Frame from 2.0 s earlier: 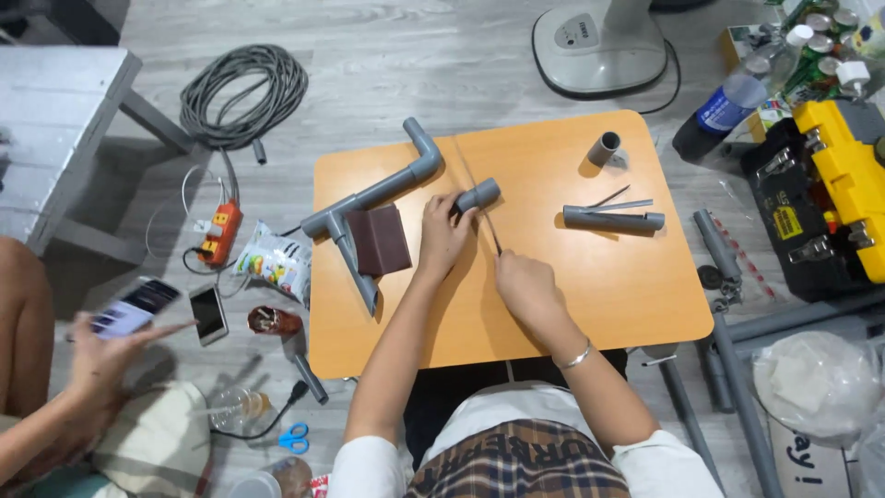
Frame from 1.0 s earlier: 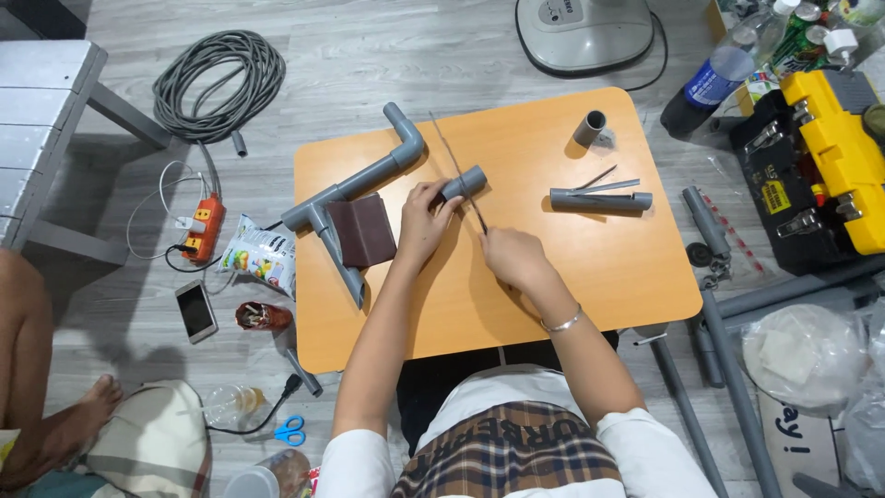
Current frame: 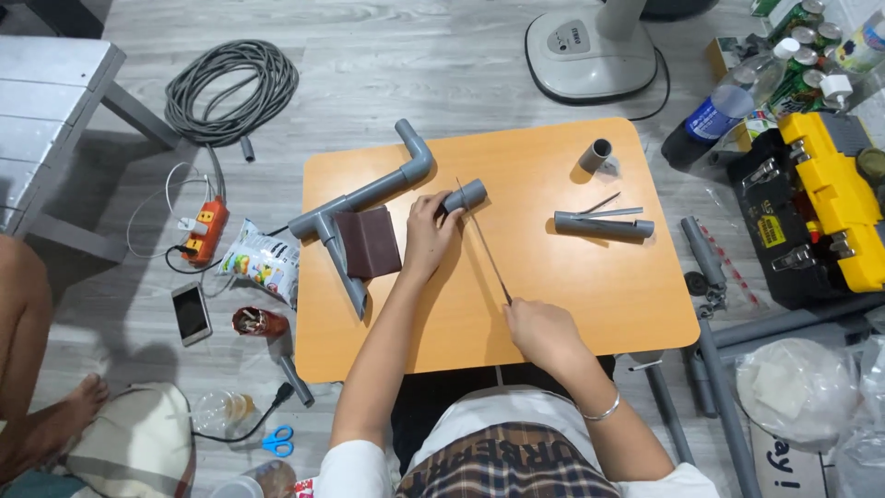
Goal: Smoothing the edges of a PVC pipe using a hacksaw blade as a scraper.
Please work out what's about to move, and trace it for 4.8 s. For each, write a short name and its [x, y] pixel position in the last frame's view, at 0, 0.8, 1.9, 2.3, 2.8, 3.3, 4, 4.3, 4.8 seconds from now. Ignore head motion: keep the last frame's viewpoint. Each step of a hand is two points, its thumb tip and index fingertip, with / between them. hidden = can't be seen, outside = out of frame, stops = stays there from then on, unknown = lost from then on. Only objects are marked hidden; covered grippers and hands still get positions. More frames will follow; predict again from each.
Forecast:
hacksaw blade with black handle: [495, 268] [490, 256] [483, 260] [471, 218] [484, 249] [483, 257] [476, 226] [472, 214] [479, 235]
right hand: [510, 309]/[523, 324] [502, 292]/[519, 311] [496, 305]/[512, 321] [481, 254]/[499, 273] [495, 285]/[510, 302] [491, 295]/[508, 316] [484, 267]/[502, 279] [481, 250]/[493, 264] [488, 272]/[500, 283]

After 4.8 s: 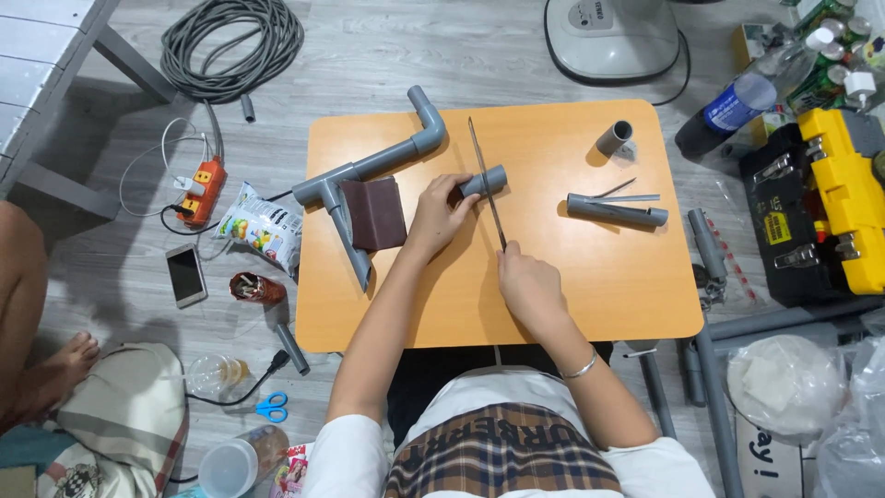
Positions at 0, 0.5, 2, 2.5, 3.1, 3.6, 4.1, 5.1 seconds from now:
hacksaw blade with black handle: [495, 214] [491, 212] [494, 215] [494, 215] [494, 215] [492, 213] [491, 195] [492, 220]

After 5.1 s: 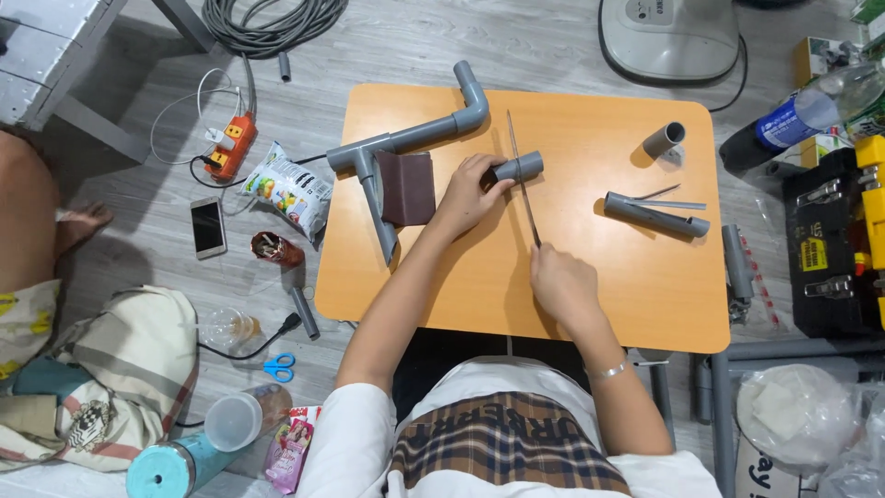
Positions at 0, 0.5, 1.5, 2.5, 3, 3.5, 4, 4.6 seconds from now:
right hand: [533, 249]/[543, 268] [533, 253]/[545, 275] [521, 243]/[527, 263] [522, 241]/[528, 265] [526, 248]/[533, 272] [527, 253]/[534, 274] [528, 252]/[534, 271] [526, 229]/[533, 250]

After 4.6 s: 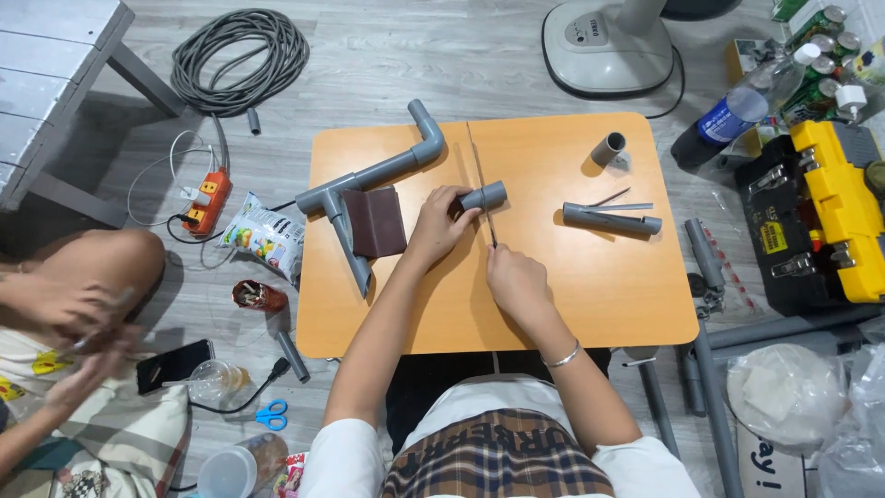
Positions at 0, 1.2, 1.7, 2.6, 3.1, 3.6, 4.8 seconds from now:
hacksaw blade with black handle: [488, 216] [498, 258] [510, 266] [483, 224] [472, 202] [465, 187] [495, 227]
short gray PVC pipe piece: [483, 196] [471, 188] [467, 185] [465, 190] [465, 188] [467, 188] [457, 176]
left hand: [478, 213]/[471, 194] [470, 204]/[459, 186] [466, 201]/[454, 183] [466, 204]/[455, 186] [466, 204]/[455, 187] [467, 204]/[456, 188] [461, 196]/[447, 183]
right hand: [492, 249]/[502, 268] [507, 299]/[523, 319] [528, 308]/[542, 327] [494, 263]/[507, 282] [479, 236]/[491, 255] [476, 220]/[489, 237] [518, 259]/[522, 285]

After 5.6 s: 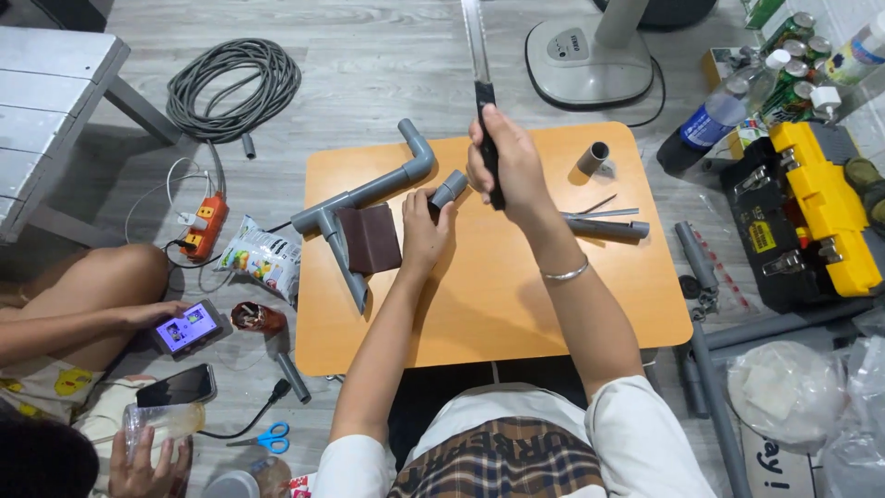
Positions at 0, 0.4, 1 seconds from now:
hacksaw blade with black handle: [477, 41] [499, 61] [455, 153]
right hand: [499, 107]/[480, 141] [508, 126]/[487, 155] [481, 213]/[470, 214]

